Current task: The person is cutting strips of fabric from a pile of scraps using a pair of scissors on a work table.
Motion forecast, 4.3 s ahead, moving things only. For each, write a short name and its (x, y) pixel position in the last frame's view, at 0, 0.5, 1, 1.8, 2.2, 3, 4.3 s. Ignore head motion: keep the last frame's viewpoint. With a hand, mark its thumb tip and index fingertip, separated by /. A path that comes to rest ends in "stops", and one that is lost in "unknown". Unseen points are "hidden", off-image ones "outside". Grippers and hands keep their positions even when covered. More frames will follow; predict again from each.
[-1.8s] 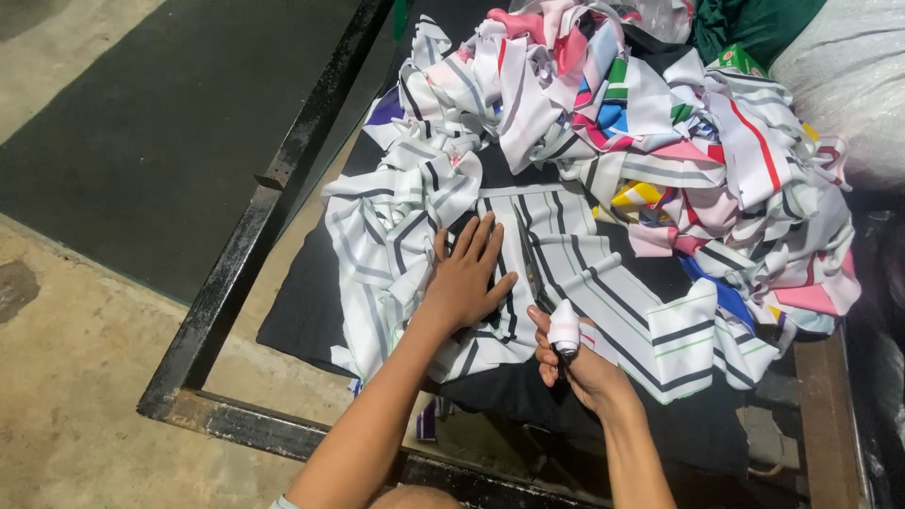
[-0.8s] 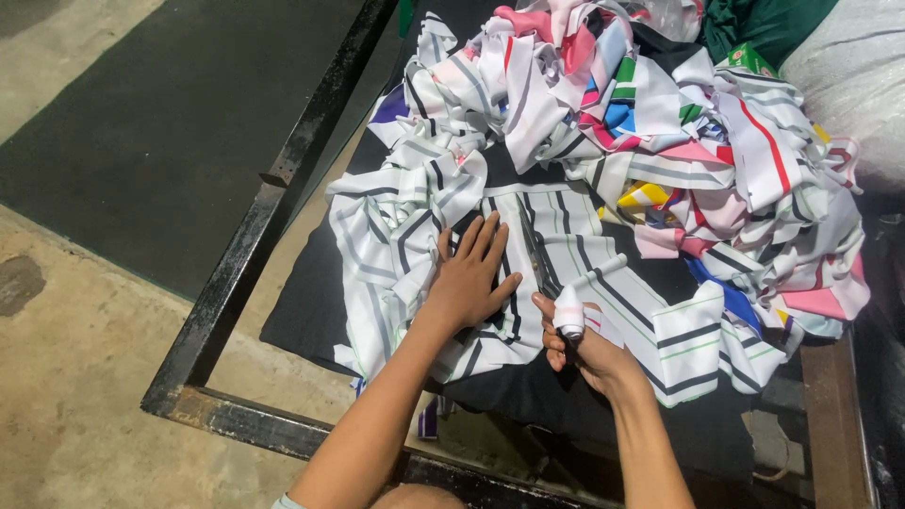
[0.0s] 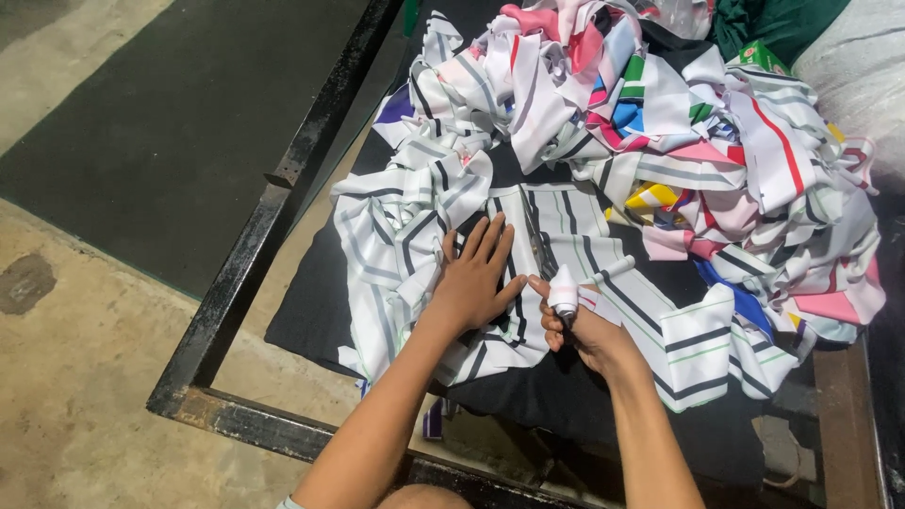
large black scissors: (544, 259) (543, 245) (541, 243) (612, 283) (631, 270) (703, 275) (698, 283)
white fabric strip with black stripes: (608, 281) (608, 281) (608, 281) (608, 281) (604, 256) (615, 271) (593, 277)
white fabric piece with black stripes: (505, 310) (507, 308) (505, 306) (479, 292) hidden hidden hidden
left hand: (527, 276)/(510, 230) (527, 276)/(510, 231) (513, 268)/(509, 259) (479, 282)/(484, 279) (567, 219)/(568, 165) (583, 264)/(546, 226) (554, 270)/(551, 220)
right hand: (528, 279)/(542, 312) (531, 268)/(540, 300) (525, 273)/(540, 299) (576, 322)/(573, 341) (600, 310)/(584, 332) (713, 356)/(719, 333) (696, 356)/(693, 355)

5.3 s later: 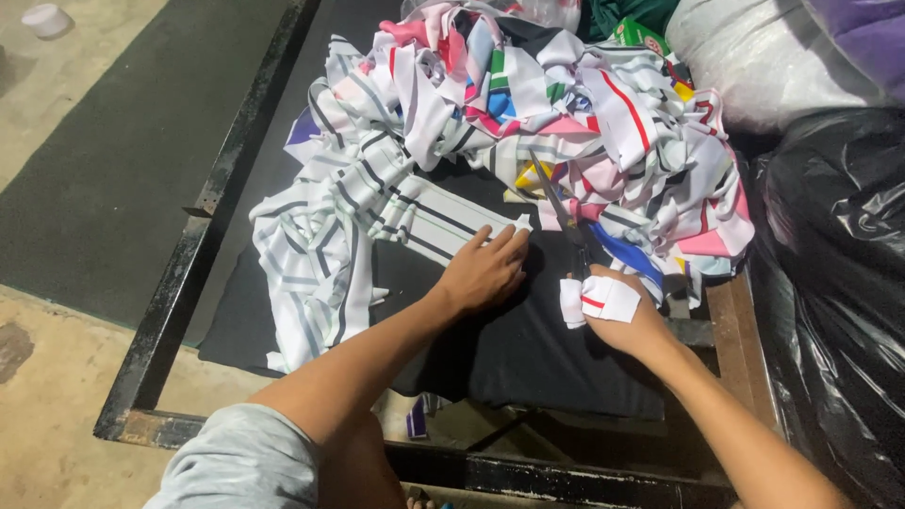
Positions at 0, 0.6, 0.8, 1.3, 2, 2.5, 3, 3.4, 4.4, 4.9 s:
large black scissors: (571, 230) (585, 228) (579, 229) (566, 243) (583, 266) (567, 272) (548, 310) (515, 345) (490, 354) (503, 348)
white fabric strip with black stripes: (450, 226) (476, 247) (485, 246) (473, 255) (479, 245) (460, 236) (455, 226) stops
left hand: (523, 276)/(520, 253) (505, 260)/(470, 220) (504, 269)/(475, 212) (484, 276)/(469, 214) (490, 303)/(488, 222) (483, 321)/(498, 271) (450, 267)/(463, 237) (451, 273)/(455, 241) (445, 272)/(443, 271) (441, 270)/(442, 272)
right hand: (581, 298)/(583, 295) (593, 290)/(593, 288) (589, 295)/(589, 295) (580, 303)/(579, 306) (591, 285)/(592, 315) (597, 295)/(586, 338) (575, 339)/(569, 382) (535, 379)/(526, 415) (492, 406)/(502, 443) (513, 406)/(536, 430)

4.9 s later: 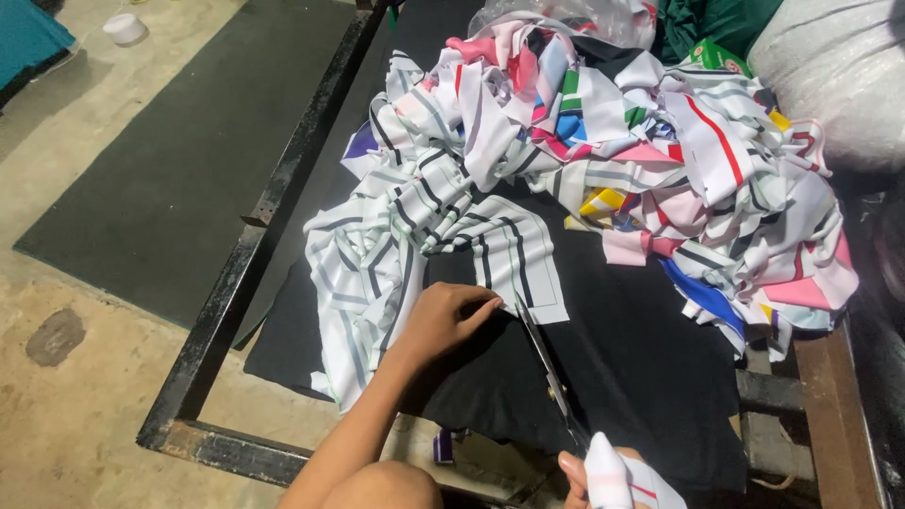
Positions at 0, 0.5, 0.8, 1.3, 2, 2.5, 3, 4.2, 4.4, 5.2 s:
large black scissors: (556, 389) (553, 419) (537, 406) (541, 420) (539, 408) (538, 411) (537, 409) (536, 402) (535, 403) (538, 395)
left hand: (498, 303)/(498, 304) (492, 295)/(489, 300) (488, 312)/(485, 298) (496, 329)/(491, 310) (496, 333)/(497, 328) (498, 335)/(498, 332) (497, 334)/(497, 336) (496, 340)/(497, 339) stops
right hand: (565, 456)/(591, 488) (577, 468)/outside (555, 459)/(553, 489) (548, 474)/outside (542, 467)/outside (544, 468)/(551, 500) (559, 472)/(546, 508) (546, 463)/outside (544, 463)/(542, 508) (538, 455)/outside

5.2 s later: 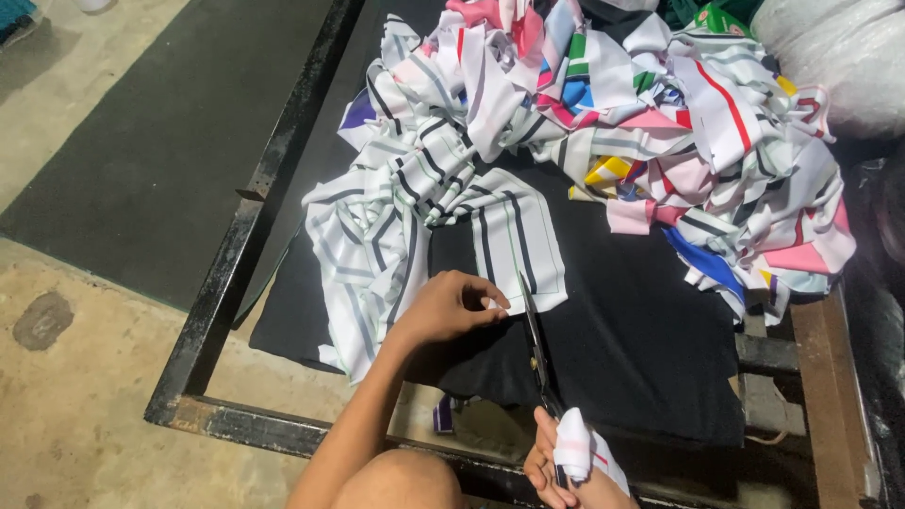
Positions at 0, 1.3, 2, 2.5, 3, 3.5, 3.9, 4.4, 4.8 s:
large black scissors: (540, 363) (537, 334) (531, 345) (532, 344) (532, 343) (532, 337) (542, 335) stops
left hand: (504, 314)/(505, 314) (508, 307)/(488, 238) (508, 307)/(488, 237) (507, 308)/(488, 238) (508, 308)/(488, 238) (506, 309)/(488, 239) (512, 323)/(506, 276) (500, 307)/(506, 298) (499, 317)/(504, 312)
right hand: (541, 419)/(542, 490) (535, 383)/(554, 428) (499, 399)/(534, 449) (516, 426)/(536, 449) (500, 403)/(533, 451) (499, 399)/(532, 445) (547, 399)/(538, 399) (512, 407)/(555, 445) (509, 399)/(553, 436)

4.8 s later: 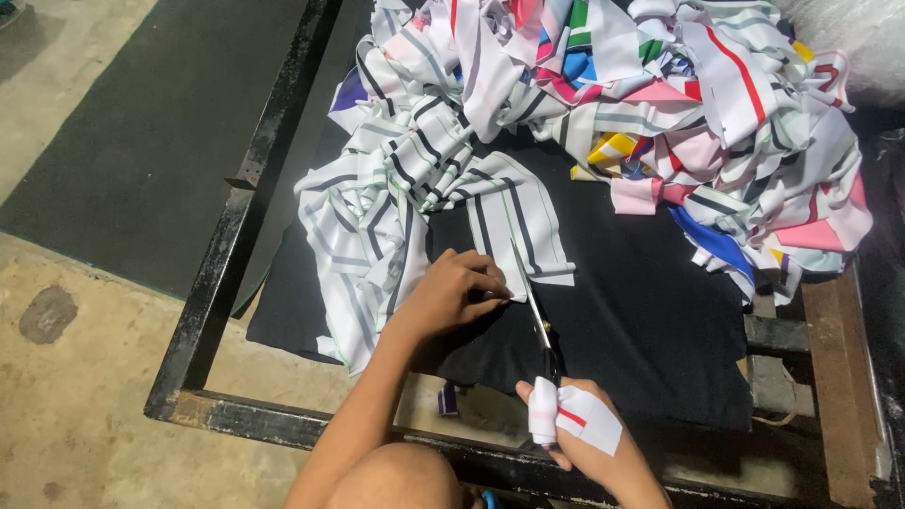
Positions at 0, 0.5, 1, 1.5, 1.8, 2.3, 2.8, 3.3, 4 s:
left hand: (502, 305)/(507, 299) (509, 293)/(508, 294) (509, 297)/(510, 297) (511, 303)/(516, 302) (509, 302)/(515, 303) (510, 308)/(515, 308) (511, 311)/(514, 310) (509, 294)/(491, 222) (510, 305)/(483, 222)
right hand: (513, 389)/(558, 426) (561, 362)/(566, 409) (540, 367)/(553, 408) (537, 365)/(548, 409) (531, 371)/(553, 416) (529, 367)/(549, 414) (523, 370)/(546, 418) (530, 383)/(538, 418) (504, 390)/(546, 429)

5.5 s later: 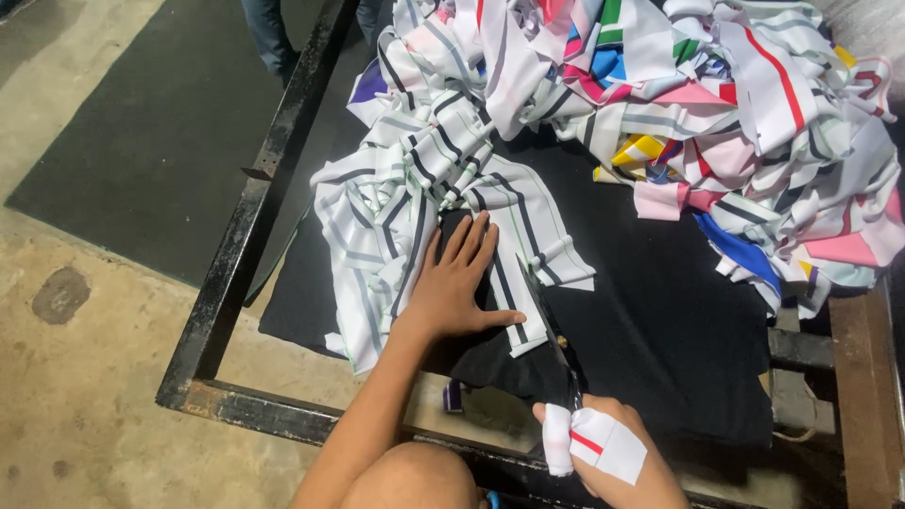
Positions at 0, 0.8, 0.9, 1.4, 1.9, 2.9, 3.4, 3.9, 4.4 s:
large black scissors: (557, 341) (548, 327) (546, 323) (546, 318) (543, 315) (565, 285) (590, 307) (697, 299) (678, 301)
white fabric strip with black stripes: (520, 235) (520, 232) (520, 232) (519, 232) (520, 232) (532, 233) (546, 243) (528, 234) (537, 227)
left hand: (523, 319)/(497, 224) (521, 319)/(497, 224) (521, 320)/(497, 224) (522, 321)/(498, 224) (522, 322)/(498, 226) (520, 303)/(494, 217) (539, 283)/(515, 209) (549, 295)/(535, 218) (602, 335)/(596, 272)
right hand: (533, 416)/(579, 447) (521, 384)/(566, 420) (519, 381)/(564, 417) (517, 374)/(561, 411) (512, 368)/(553, 408) (558, 342)/(590, 384) (596, 357)/(627, 407) (697, 370)/(693, 411) (661, 360)/(684, 409)

